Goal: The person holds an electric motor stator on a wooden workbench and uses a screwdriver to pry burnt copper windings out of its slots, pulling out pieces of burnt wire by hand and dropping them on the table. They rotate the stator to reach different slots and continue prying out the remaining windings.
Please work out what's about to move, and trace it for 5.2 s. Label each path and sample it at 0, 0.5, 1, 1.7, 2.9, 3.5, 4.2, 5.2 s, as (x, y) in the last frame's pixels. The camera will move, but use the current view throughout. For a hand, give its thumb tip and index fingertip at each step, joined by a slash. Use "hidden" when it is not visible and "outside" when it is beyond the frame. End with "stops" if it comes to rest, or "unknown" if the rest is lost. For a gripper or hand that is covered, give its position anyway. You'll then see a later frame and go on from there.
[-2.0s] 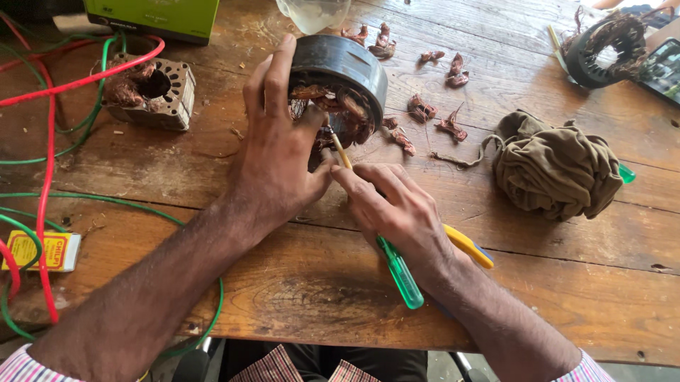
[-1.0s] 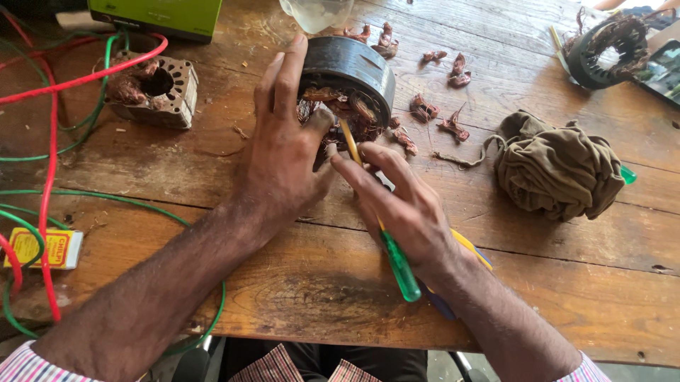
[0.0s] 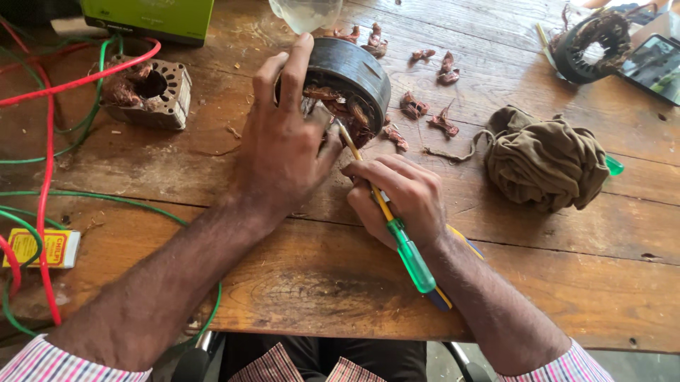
black motor stator with burnt copper windings: (340, 90) (328, 92) (325, 91) (328, 97) (315, 87) (327, 95) (329, 100) (322, 97)
screwdriver with green handle and yellow shaft: (387, 211) (374, 212) (372, 217) (384, 217) (400, 227) (402, 235) (415, 203) (400, 214)
left hand: (339, 132)/(309, 115) (311, 120)/(296, 110) (329, 117)/(302, 110) (321, 164)/(296, 145) (323, 134)/(308, 114) (327, 140)/(314, 111) (335, 175)/(322, 156) (332, 145)/(315, 134)
right hand: (359, 187)/(351, 173) (345, 198)/(344, 175) (347, 199)/(342, 175) (355, 194)/(350, 178) (369, 196)/(365, 182) (380, 207)/(373, 190) (377, 169)/(378, 150) (372, 180)/(366, 163)

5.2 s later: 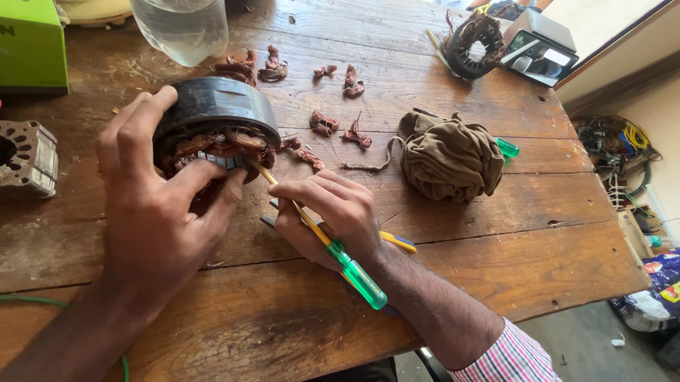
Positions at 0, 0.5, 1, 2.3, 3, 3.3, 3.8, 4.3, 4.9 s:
screwdriver with green handle and yellow shaft: (321, 236) (319, 231) (317, 233) (326, 217) (332, 238) (334, 251) (276, 147) (285, 144) (281, 139)
left hand: (238, 177)/(216, 169) (223, 178)/(203, 168) (228, 178)/(216, 166) (235, 192)/(216, 157) (232, 186)/(218, 159) (230, 175)/(209, 148) (234, 157)/(199, 146) (226, 179)/(208, 169) (224, 171)/(196, 156)
right hand: (287, 205)/(275, 191) (282, 203)/(275, 187) (278, 210)/(273, 190) (285, 196)/(275, 185) (302, 211)/(291, 202) (299, 246)/(296, 214) (227, 175)/(252, 91) (228, 157)/(268, 74) (226, 154)/(263, 67)

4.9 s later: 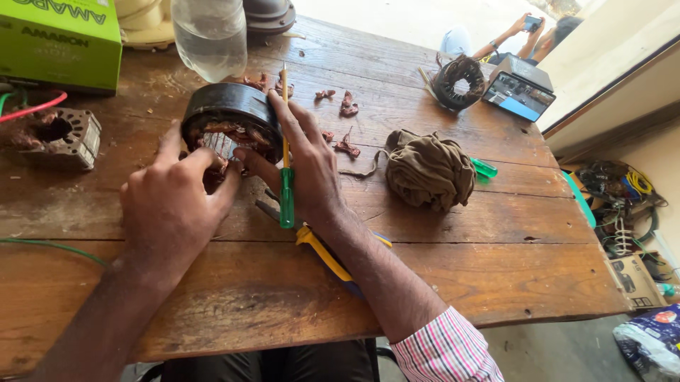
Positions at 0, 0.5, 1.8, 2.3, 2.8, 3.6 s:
black motor stator with burnt copper windings: (231, 129) (233, 129) (249, 125) (250, 126) (247, 126) (256, 127)
screwdriver with green handle and yellow shaft: (286, 149) (286, 148) (303, 145) (296, 148) (296, 146) (305, 150)
left hand: (236, 173)/(214, 160) (233, 171)/(215, 160) (233, 169)/(219, 168) (222, 159)/(220, 163) (223, 164)/(228, 152) (249, 186)/(238, 170)
right hand: (239, 157)/(277, 90) (242, 156)/(276, 91) (269, 149)/(286, 106) (261, 148)/(286, 102) (262, 152)/(283, 103) (266, 151)/(288, 112)

